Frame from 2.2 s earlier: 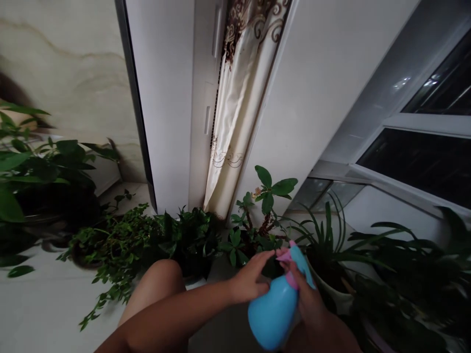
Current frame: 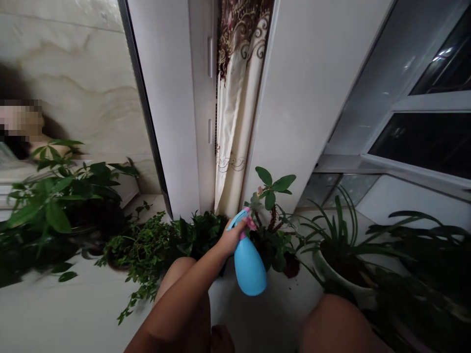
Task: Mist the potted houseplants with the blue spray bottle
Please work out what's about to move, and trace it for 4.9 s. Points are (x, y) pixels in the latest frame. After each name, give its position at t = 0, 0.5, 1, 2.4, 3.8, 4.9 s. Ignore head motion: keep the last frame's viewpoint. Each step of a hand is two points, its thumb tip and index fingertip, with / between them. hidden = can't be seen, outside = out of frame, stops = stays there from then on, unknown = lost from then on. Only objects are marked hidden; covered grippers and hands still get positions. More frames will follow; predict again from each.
blue spray bottle with pink trigger: (249, 260) (251, 267) (255, 276) (264, 303) (261, 311) (259, 304)
left hand: (247, 218)/(252, 216) (253, 225)/(257, 227) (262, 238)/(265, 239) (273, 321)/(273, 251) (277, 306)/(277, 269) (273, 297)/(269, 268)

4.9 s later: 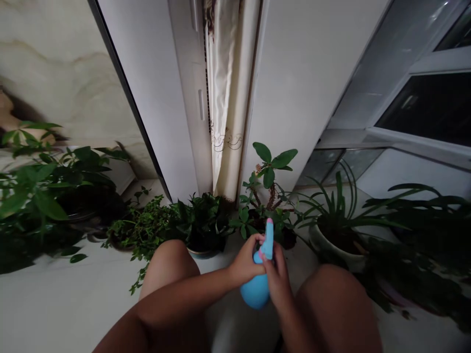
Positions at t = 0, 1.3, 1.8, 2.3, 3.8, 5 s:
blue spray bottle with pink trigger: (257, 277) (265, 290) (265, 289) (258, 265) (258, 243) (257, 246)
left hand: (270, 271)/(267, 245) (281, 292)/(279, 252) (280, 279)/(272, 231) (271, 258)/(266, 227) (271, 229)/(269, 213) (272, 238)/(271, 216)
right hand: (263, 254)/(264, 242) (272, 269)/(271, 249) (267, 258)/(268, 237) (259, 246)/(261, 231) (264, 221)/(264, 212) (264, 229)/(267, 215)

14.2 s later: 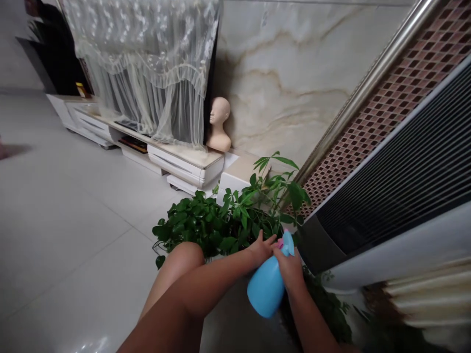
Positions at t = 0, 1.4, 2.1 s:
blue spray bottle with pink trigger: (269, 281) (250, 282) (237, 253)
left hand: (272, 259)/(288, 253) (260, 264)/(265, 240) (251, 227)/(257, 219)
right hand: (277, 244)/(283, 231) (253, 294)/(260, 275) (244, 268)/(247, 250)

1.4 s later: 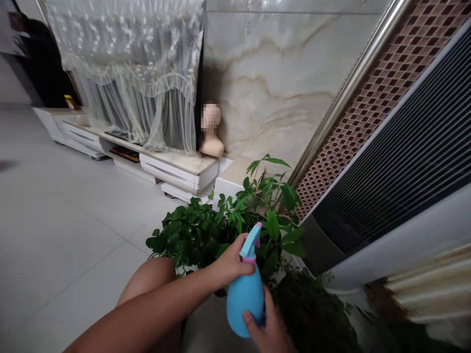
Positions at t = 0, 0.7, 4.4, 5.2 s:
blue spray bottle with pink trigger: (245, 292) (232, 262) (245, 275) (246, 274)
left hand: (253, 273)/(258, 247) (244, 234)/(250, 225) (236, 241)/(237, 237) (264, 280)/(271, 237)
right hand: (249, 305)/(257, 283) (240, 277)/(243, 257) (247, 239)/(252, 235) (250, 257)/(266, 233)

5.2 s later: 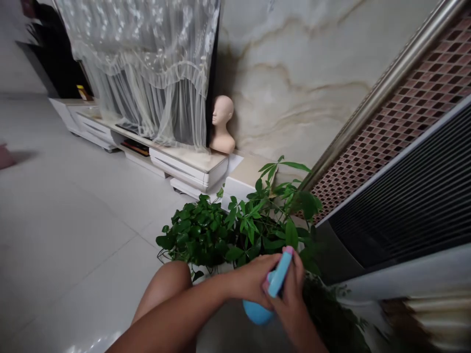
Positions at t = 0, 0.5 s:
blue spray bottle with pink trigger: (263, 300) (254, 275)
left hand: (286, 316)/(292, 259) (269, 261)/(267, 224)
right hand: (268, 279)/(285, 251) (273, 280)/(253, 275)

